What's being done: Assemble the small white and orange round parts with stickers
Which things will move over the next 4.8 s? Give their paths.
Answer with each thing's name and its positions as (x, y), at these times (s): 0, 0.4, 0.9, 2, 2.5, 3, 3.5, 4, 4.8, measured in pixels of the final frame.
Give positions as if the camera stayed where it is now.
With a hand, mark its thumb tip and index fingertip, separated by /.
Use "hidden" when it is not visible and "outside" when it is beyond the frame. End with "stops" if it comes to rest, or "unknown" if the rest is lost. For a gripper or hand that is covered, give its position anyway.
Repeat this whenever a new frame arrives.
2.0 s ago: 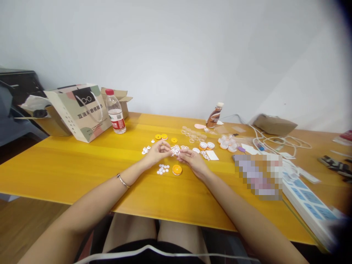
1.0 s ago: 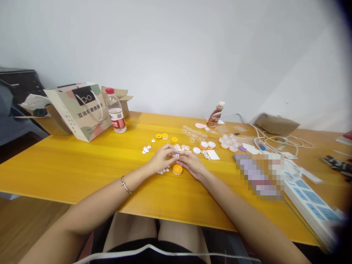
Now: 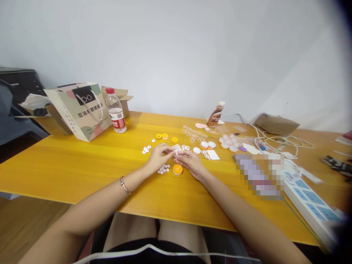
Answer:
right hand: (177, 157)/(177, 154) (176, 156)/(178, 155) (177, 157)/(177, 155) (182, 152)/(181, 148) (182, 152)/(183, 149) (179, 154)/(177, 149) (179, 154)/(177, 149) stops

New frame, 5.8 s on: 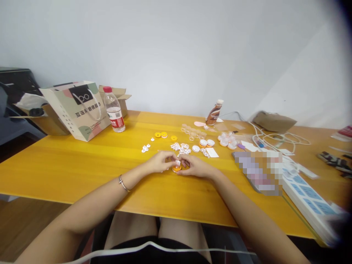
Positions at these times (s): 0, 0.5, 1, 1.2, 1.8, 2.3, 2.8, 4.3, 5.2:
small white pieces with red and black dots: (178, 163) (179, 164) (181, 163) (181, 162) (180, 154) (179, 154) hidden hidden hidden
orange and white round base: (177, 167) (178, 167) (181, 166) (182, 165) (181, 157) (180, 158) (180, 156) (176, 157) (176, 159)
clear plastic dome: hidden hidden hidden hidden (176, 141) (175, 148) (177, 152) (175, 155) (174, 157)
left hand: (179, 164)/(179, 164) (180, 165)/(178, 165) (188, 138)/(190, 132) (194, 138)/(196, 132) (177, 137)/(176, 135) (176, 148)/(175, 143) (178, 154)/(178, 148) (174, 154)/(178, 152) (176, 158)/(176, 151)
right hand: (179, 173)/(182, 167) (176, 173)/(179, 167) (185, 173)/(179, 163) (185, 173)/(178, 163) (181, 163)/(177, 159) (180, 162)/(177, 161) (178, 160)/(175, 159) (175, 161)/(174, 163) (174, 164)/(172, 163)

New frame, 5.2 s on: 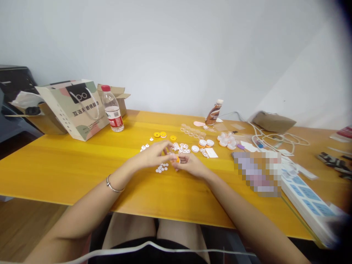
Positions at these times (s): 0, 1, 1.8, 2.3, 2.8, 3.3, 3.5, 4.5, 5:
orange and white round base: (175, 159) (175, 159) (176, 158) (219, 137) hidden hidden hidden hidden hidden
clear plastic dome: (173, 157) (172, 157) (175, 156) (220, 135) hidden hidden hidden hidden hidden
flat orange disc: (157, 134) (157, 134) (157, 134) (157, 134) (157, 134) (157, 134) (157, 134) (171, 152) (179, 162)
left hand: (175, 158)/(176, 151) (174, 160)/(176, 153) (176, 159)/(178, 154) (170, 147)/(172, 140) (146, 136)/(148, 136) (153, 140)/(155, 143) (165, 147)/(167, 148) (154, 141)/(156, 143) (175, 162)/(177, 165)
right hand: (173, 164)/(171, 163) (173, 165)/(172, 165) (174, 164)/(172, 162) (213, 138)/(217, 134) (223, 145)/(230, 143) (226, 139)/(235, 135) (225, 137)/(232, 134) (212, 138)/(213, 136) (209, 139)/(208, 137)

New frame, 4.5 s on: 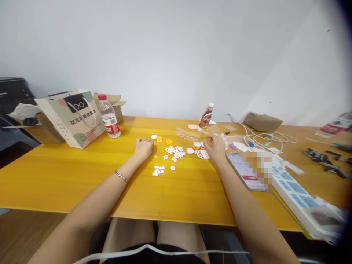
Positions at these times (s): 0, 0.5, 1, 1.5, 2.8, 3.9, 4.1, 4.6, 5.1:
flat orange disc: (167, 156) (175, 165) (172, 169) (172, 168) (172, 165) stops
left hand: (150, 145)/(153, 147) (171, 165)/(173, 168) (157, 151)/(158, 153) (153, 153)/(155, 156) (170, 166)/(170, 166) (166, 165)/(170, 166) stops
right hand: (205, 140)/(206, 138) (202, 141)/(202, 140) (191, 148)/(190, 148) (175, 172)/(174, 166) (171, 169)/(171, 165) (171, 167)/(170, 165) stops

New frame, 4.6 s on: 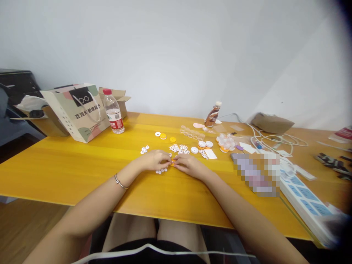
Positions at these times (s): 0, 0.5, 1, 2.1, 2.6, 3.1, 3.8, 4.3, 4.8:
flat orange disc: (173, 162) (173, 163) (173, 163) (174, 163) (175, 161) (174, 157) stops
small white gear: hidden hidden hidden hidden hidden hidden (163, 165) (162, 164) (171, 153)
left hand: (170, 164)/(171, 165) (169, 165)/(173, 165) (169, 164)/(172, 165) (169, 166)/(173, 167) (175, 161)/(174, 162) (173, 157)/(172, 156) (162, 164)/(164, 166) (162, 166)/(162, 166) (169, 157)/(171, 156)
right hand: (174, 166)/(172, 166) (175, 166)/(171, 164) (174, 166)/(171, 165) (175, 166)/(174, 167) (176, 166)/(175, 168) (175, 157)/(173, 155) (175, 155)/(176, 152) (174, 157)/(175, 154) (175, 158)/(175, 153)

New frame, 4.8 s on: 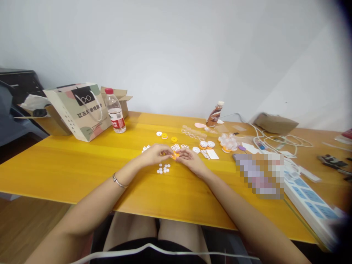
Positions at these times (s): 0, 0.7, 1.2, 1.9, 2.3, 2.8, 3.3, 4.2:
small white gear: hidden hidden hidden (163, 163) (165, 154) (171, 155) (172, 156) (173, 157)
left hand: (171, 157)/(173, 156) (172, 157)/(175, 159) (163, 161)/(165, 161) (160, 165)/(162, 165) (163, 155)/(166, 158) (171, 155)/(172, 156) (174, 154)/(175, 156) (174, 158)/(170, 153)

